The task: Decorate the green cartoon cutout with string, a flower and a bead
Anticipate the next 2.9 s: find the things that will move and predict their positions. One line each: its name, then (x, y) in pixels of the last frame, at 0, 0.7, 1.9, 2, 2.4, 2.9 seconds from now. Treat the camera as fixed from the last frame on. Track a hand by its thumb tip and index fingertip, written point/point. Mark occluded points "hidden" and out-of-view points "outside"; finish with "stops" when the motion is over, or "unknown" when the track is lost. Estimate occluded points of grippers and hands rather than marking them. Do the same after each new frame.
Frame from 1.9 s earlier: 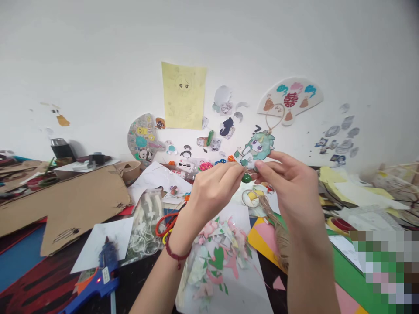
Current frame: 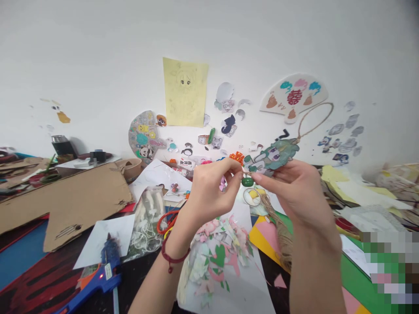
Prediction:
green cartoon cutout with twine loop: (275, 156) (269, 151) (239, 157) (240, 152) (241, 154) (260, 155)
left hand: (240, 174)/(243, 176) (247, 171)/(252, 173) (246, 171)/(248, 173) (246, 172)/(249, 173) (246, 174)/(248, 174) (243, 171)/(245, 171)
right hand: (252, 174)/(253, 163) (258, 161)/(280, 156) (257, 170)/(258, 173) (257, 171)/(258, 174) (256, 171)/(258, 173) (255, 170)/(255, 172)

